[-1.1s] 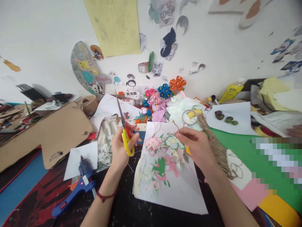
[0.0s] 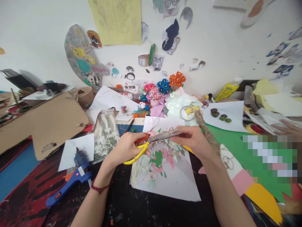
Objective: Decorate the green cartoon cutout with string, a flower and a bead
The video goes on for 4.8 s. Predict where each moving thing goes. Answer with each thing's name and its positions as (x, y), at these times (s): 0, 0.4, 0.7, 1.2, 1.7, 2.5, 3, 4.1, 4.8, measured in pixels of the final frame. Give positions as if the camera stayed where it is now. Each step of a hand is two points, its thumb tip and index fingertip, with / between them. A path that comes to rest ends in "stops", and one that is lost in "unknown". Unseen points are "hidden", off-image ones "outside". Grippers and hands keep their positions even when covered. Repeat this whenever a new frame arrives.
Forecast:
red and yellow handled scissors: (148, 141) (148, 141) (142, 134) (133, 130) (118, 134) stops
green cartoon cutout with string loop: (174, 144) (174, 144) (172, 142) (171, 139) (159, 138) (156, 125) (185, 106) (179, 72) (173, 76)
left hand: (148, 145)/(145, 147) (148, 145)/(143, 149) (146, 138)/(139, 142) (131, 134)/(129, 134) (161, 143)/(161, 141) (132, 119)/(148, 128) (178, 129)/(166, 135) (176, 112)/(161, 117) (173, 110)/(164, 115)
right hand: (171, 139)/(169, 137) (171, 139)/(170, 138) (172, 136)/(174, 137) (175, 131)/(176, 131) (159, 142)/(155, 138) (163, 123)/(183, 120) (191, 95)/(190, 85) (163, 97)/(178, 111) (158, 97)/(167, 106)

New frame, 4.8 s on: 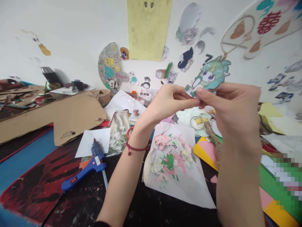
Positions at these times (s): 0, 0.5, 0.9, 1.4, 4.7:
left hand: (204, 103)/(194, 108) (194, 103)/(194, 109) (193, 106)/(193, 110) (195, 108)/(193, 111) (143, 131)/(143, 133)

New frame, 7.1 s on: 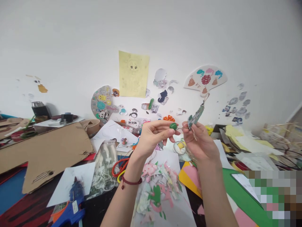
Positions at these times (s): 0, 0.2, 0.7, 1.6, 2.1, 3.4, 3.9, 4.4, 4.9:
green cartoon cutout with string loop: (196, 117) (196, 116) (194, 116) (184, 117) (186, 117) (185, 119) (174, 132) (171, 140) (171, 138)
green bead: (173, 127) (174, 126) (175, 124) (171, 125) (174, 128) (174, 133) (172, 138) stops
left hand: (175, 130)/(175, 126) (176, 131)/(176, 126) (177, 129)/(177, 124) (166, 127)/(164, 134) (174, 128)/(174, 130) (175, 128)/(174, 131) (174, 130)/(173, 134) (172, 130)/(171, 134) (172, 132)/(170, 127)
right hand: (190, 125)/(189, 123) (189, 125)/(188, 123) (186, 124)/(186, 123) (178, 123)/(177, 123) (178, 123)/(178, 126) (178, 125)/(180, 129) (179, 128)/(181, 117) (173, 133)/(172, 135) (176, 131)/(175, 131)

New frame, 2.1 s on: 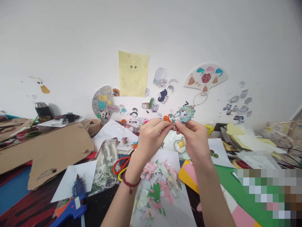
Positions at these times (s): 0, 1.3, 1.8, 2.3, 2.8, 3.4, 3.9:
green cartoon cutout with string loop: (184, 115) (183, 117) (173, 131) (169, 138) (169, 136) (171, 136) (175, 137)
green bead: (172, 126) (171, 131) (170, 136) (169, 136) (170, 136) hidden hidden
left hand: (172, 126)/(172, 128) (172, 126)/(172, 129) (172, 129)/(172, 132) (170, 128)/(169, 132) (170, 130)/(168, 126) (167, 133)/(166, 135) (163, 178)/(160, 172)
right hand: (176, 122)/(176, 124) (176, 123)/(178, 127) (177, 126)/(179, 116) (172, 131)/(171, 133) (174, 129)/(174, 130) (174, 128)/(175, 128) (179, 127)/(179, 126)

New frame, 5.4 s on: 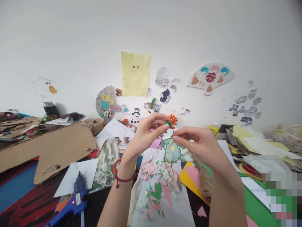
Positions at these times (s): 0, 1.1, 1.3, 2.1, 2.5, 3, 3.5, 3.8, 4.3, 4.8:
green cartoon cutout with string loop: (172, 151) (172, 145) (172, 145) (169, 142) (169, 145) (167, 142) (166, 142) (168, 141) (169, 140) (169, 139)
green bead: (168, 124) (174, 127) (174, 127) hidden hidden hidden hidden hidden hidden hidden
left hand: (170, 126)/(169, 122) (175, 127)/(177, 126) (175, 127)/(176, 123) (171, 127)/(171, 129) (170, 127)/(170, 129) (167, 125)/(167, 130) (167, 123)/(166, 127) (167, 123)/(165, 127) (170, 124)/(171, 122) (174, 125)/(176, 126)
right hand: (173, 136)/(172, 140) (176, 132)/(175, 133) (175, 131)/(174, 131) (172, 132)/(169, 132) (169, 131)/(168, 129) (167, 129)/(165, 130) (166, 128)/(165, 126) (168, 128)/(166, 126) (172, 126)/(171, 125) (174, 124)/(173, 122)

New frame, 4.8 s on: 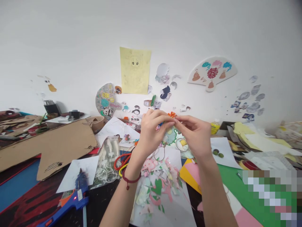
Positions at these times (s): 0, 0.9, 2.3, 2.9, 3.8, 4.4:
green cartoon cutout with string loop: (169, 136) (170, 143) (165, 138) (166, 141) (167, 136) (168, 134)
left hand: (174, 121)/(176, 122) (173, 127)/(173, 127) (169, 124)/(168, 127) (170, 128)/(168, 129) (172, 124)/(169, 126) (174, 124)/(173, 127)
right hand: (174, 121)/(173, 119) (170, 127)/(169, 129) (170, 126)/(171, 128) (169, 129)/(170, 132) (173, 127)/(172, 126) (175, 126)/(174, 127)

